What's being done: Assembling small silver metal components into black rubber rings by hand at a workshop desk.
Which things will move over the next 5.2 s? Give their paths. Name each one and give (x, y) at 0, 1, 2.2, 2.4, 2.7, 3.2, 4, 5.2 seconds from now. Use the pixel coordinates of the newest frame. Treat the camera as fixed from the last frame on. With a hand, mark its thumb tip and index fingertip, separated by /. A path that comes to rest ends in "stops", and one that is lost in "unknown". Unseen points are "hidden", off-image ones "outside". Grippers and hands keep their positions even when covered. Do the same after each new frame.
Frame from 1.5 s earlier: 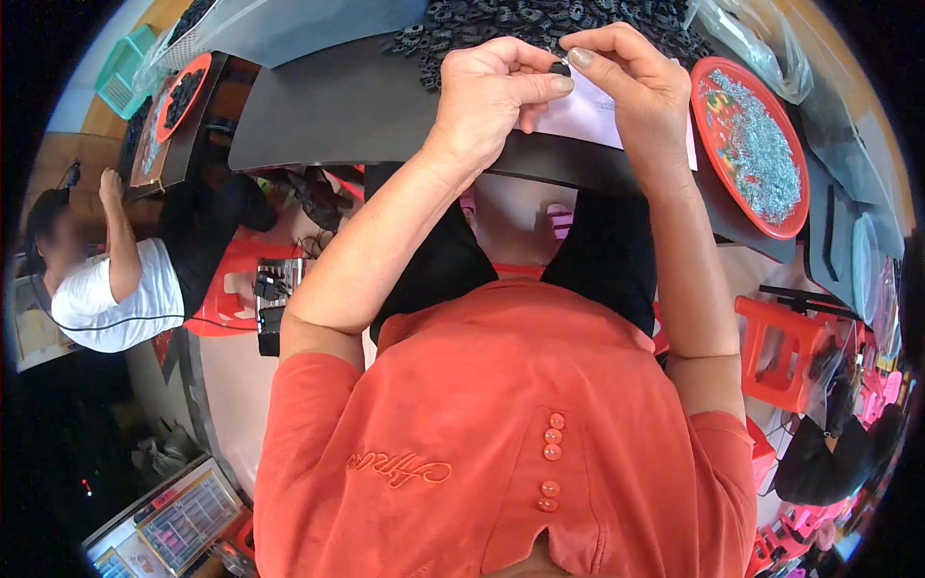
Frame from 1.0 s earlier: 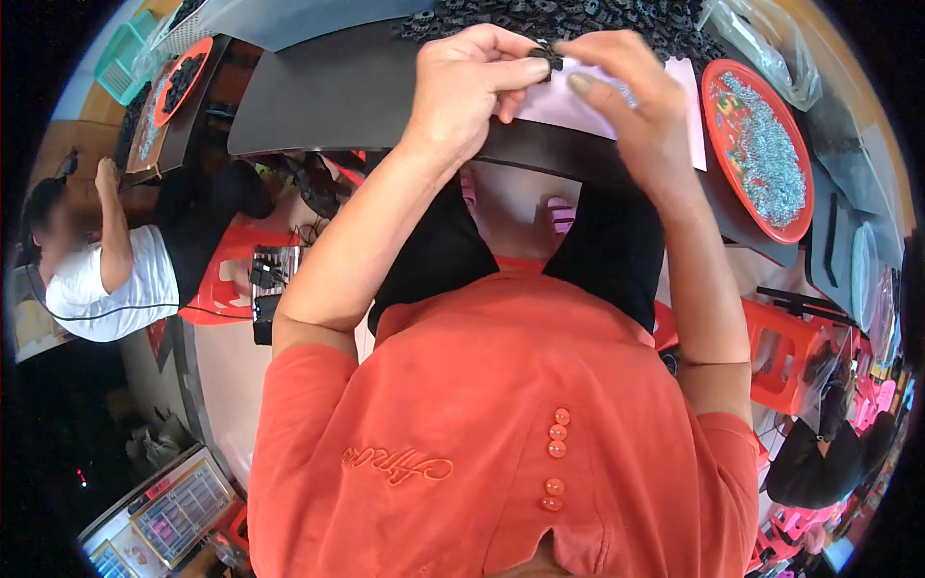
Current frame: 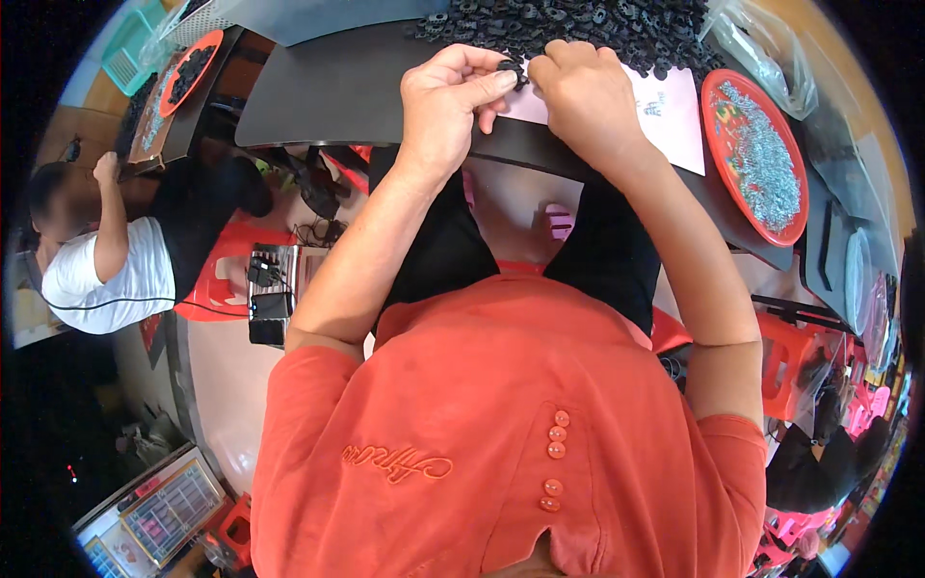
small black ring piece: (507, 66) outside (577, 64) (579, 64) (580, 63) (587, 64) (581, 68) hidden
left hand: (507, 74)/(506, 66) (545, 2)/(542, 2) (579, 70)/(577, 68) (580, 68)/(577, 66) (577, 69)/(574, 67) (580, 74)/(577, 72) (574, 75)/(572, 70) (582, 52)/(581, 56)
right hand: (553, 87)/(544, 77) (525, 80)/(517, 64) (593, 53)/(582, 49) (595, 56)/(583, 50) (595, 59)/(583, 53) (600, 65)/(589, 56) (592, 75)/(598, 72) (570, 91)/(590, 59)

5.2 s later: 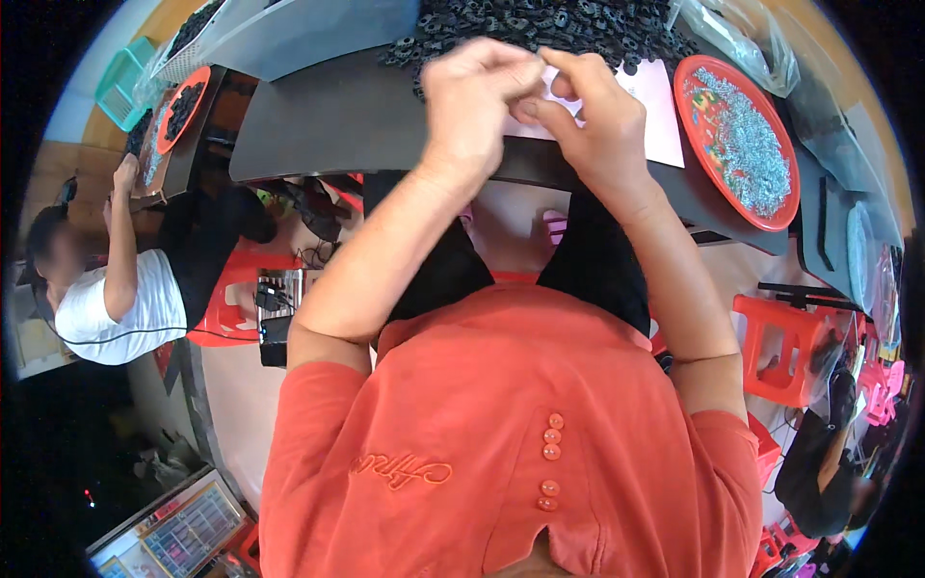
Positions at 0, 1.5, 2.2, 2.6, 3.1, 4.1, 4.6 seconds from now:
small black ring piece: hidden hidden hidden hidden (590, 34) (482, 69) (468, 84)
left hand: (538, 60)/(538, 64) (594, 57)/(598, 51) (584, 38)/(583, 27) (596, 21)/outside (585, 21)/(584, 30) (473, 70)/(485, 66) (458, 87)/(466, 79)
right hand: (534, 100)/(549, 66) (636, 72)/(636, 62) (594, 46)/(592, 48) (636, 37)/(632, 39) (626, 39)/(619, 40) (592, 100)/(585, 86) (533, 73)/(533, 62)

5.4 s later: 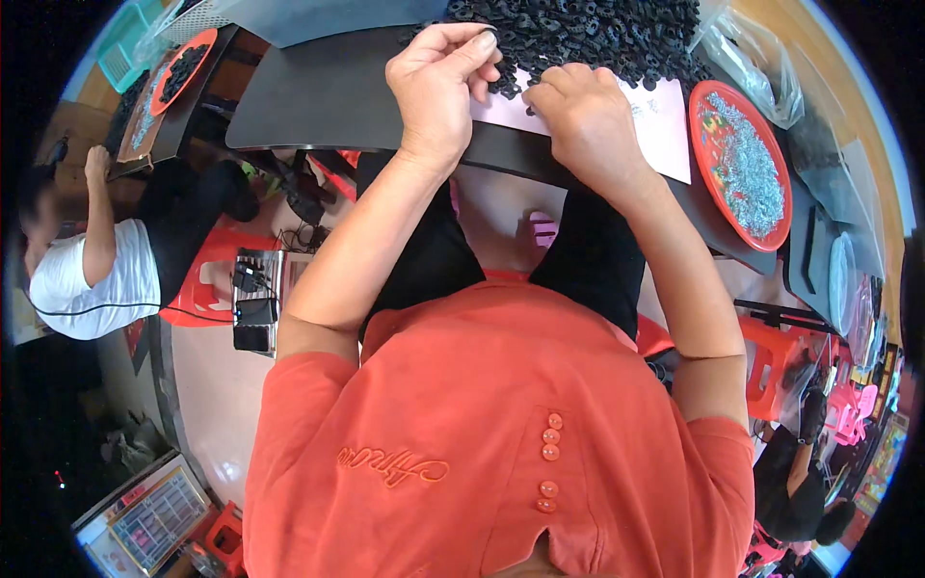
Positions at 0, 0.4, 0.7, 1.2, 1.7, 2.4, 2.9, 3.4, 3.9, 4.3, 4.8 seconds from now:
small black ring piece: (490, 32) (492, 44) (506, 56) (552, 68) (562, 76) (557, 81) (559, 75) (552, 74) (554, 63) (563, 70) hidden
left hand: (486, 36)/(489, 31) (492, 48)/(492, 43) (507, 60)/(505, 52) (551, 72)/(555, 62) (564, 80)/(563, 75) (557, 77)/(555, 73) (556, 81)/(552, 81) (549, 82)/(544, 81) (549, 68)/(548, 68) (562, 73)/(564, 81) outside
right hand: (552, 112)/(539, 102) (549, 112)/(546, 109) (547, 123)/(538, 114) (580, 66)/(570, 57) (581, 65)/(574, 57) (569, 67)/(569, 64) (575, 74)/(569, 68) (556, 83)/(565, 70) (559, 77)/(562, 51) (562, 89)/(577, 60) (663, 70)/(686, 42)

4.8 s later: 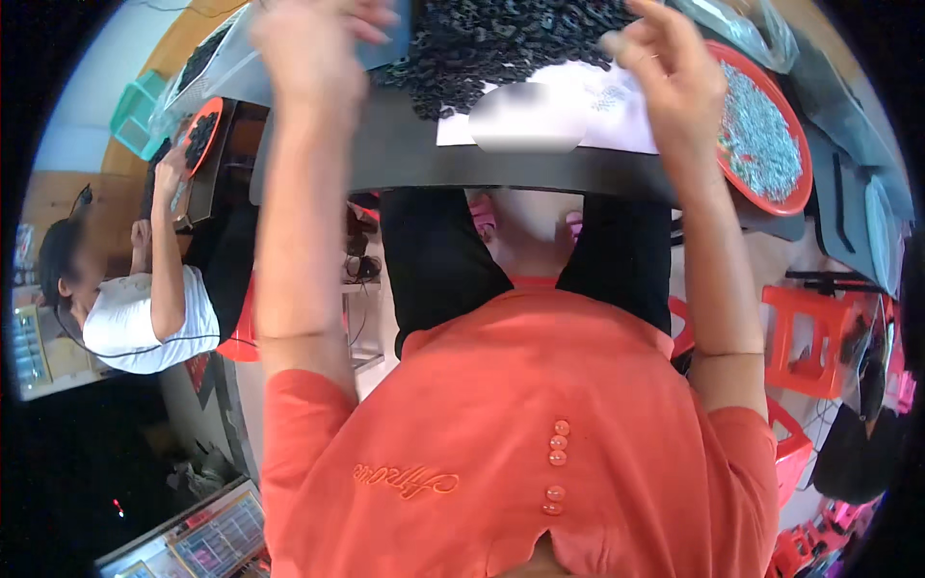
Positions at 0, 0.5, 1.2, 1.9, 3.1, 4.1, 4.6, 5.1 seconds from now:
small black ring piece: hidden hidden hidden hidden hidden hidden (554, 61) (534, 77)
small silver metal component: hidden hidden (595, 72) (593, 74) hidden (608, 73) (582, 59) (541, 66)
left hand: outside (567, 56)/(566, 50) (590, 77)/(580, 66) (593, 84)/(583, 83) (443, 100)/(435, 94) (569, 61)/(566, 43) (560, 72)/(549, 55) (542, 90)/(536, 80)
right hand: (610, 44)/(624, 6) (647, 64)/(646, 44) (613, 61)/(608, 50) (608, 66)/(599, 49) (538, 100)/(537, 92) (616, 70)/(613, 65) (593, 64)/(587, 57) (553, 60)/(546, 52)

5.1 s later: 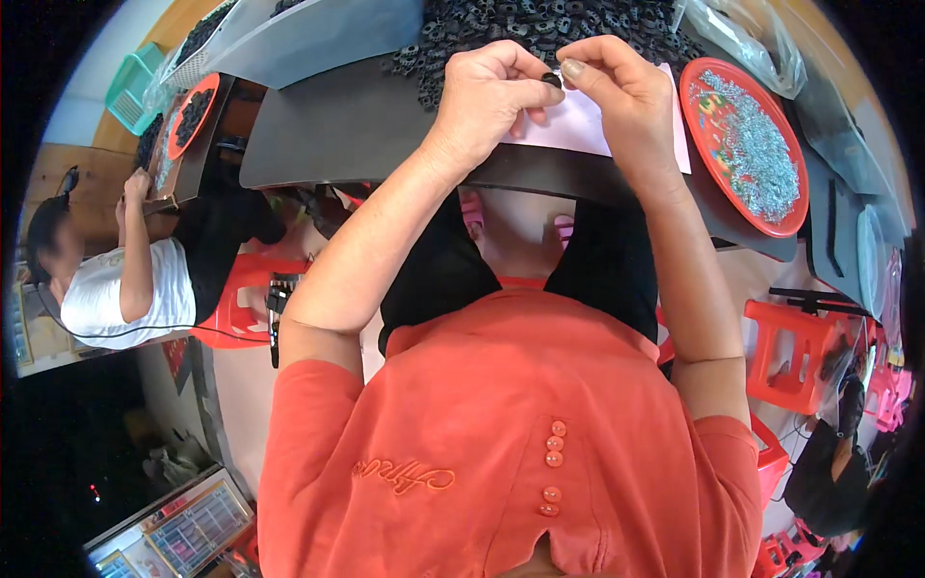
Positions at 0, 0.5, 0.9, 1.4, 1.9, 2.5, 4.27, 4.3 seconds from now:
small black ring piece: (551, 79) (546, 81) (460, 67) (483, 86) (510, 81) (539, 88) stops
left hand: (557, 93)/(552, 82) (556, 92)/(549, 84) (463, 71)/(464, 66) (487, 95)/(484, 88) (511, 92)/(512, 80) (542, 98)/(541, 93) stops
right hand: (573, 64)/(567, 55) (564, 77)/(559, 71) (579, 80)/(575, 68) (541, 100)/(536, 88) (537, 64)/(525, 68) (558, 77)/(550, 81) (560, 91)/(550, 79) (560, 90)/(550, 79)

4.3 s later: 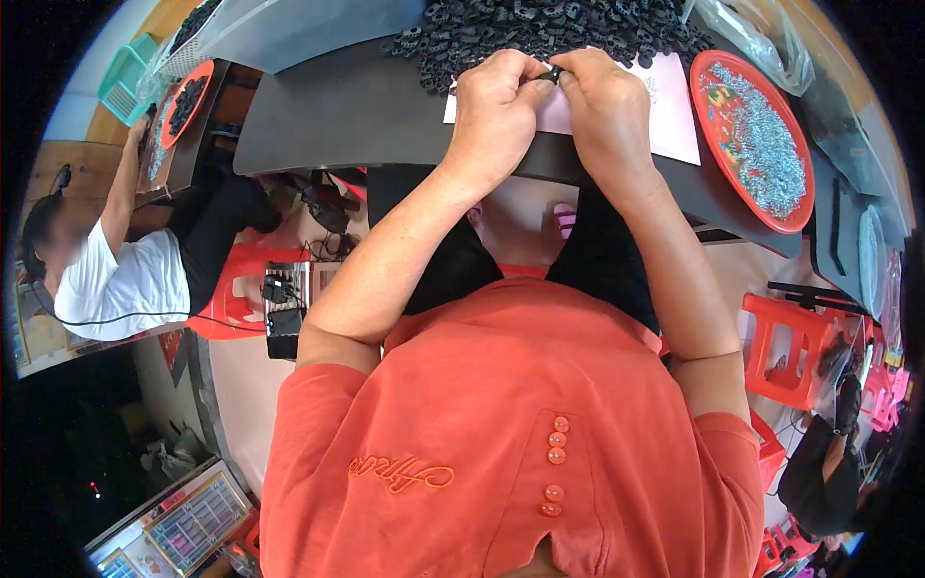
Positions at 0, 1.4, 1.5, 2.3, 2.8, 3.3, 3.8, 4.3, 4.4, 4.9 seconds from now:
small black ring piece: (551, 75) (550, 66) (552, 70) (561, 93) hidden hidden hidden hidden hidden hidden
left hand: (545, 82)/(541, 78) (547, 75)/(547, 76) (549, 77)/(548, 77) (558, 94)/(563, 106) outside (620, 101)/(612, 76) (603, 93)/(596, 80) (604, 70)/(597, 64) (606, 69)/(600, 63) (604, 61)/(598, 53)
right hand: (568, 76)/(559, 63) (561, 86)/(556, 57) (550, 90)/(556, 60) (559, 113)/(570, 91) (660, 45)/(665, 31) (677, 82)/(678, 71) (666, 77)/(663, 68) (646, 69)/(644, 62) (633, 64)/(631, 55) (622, 47)/(608, 38)

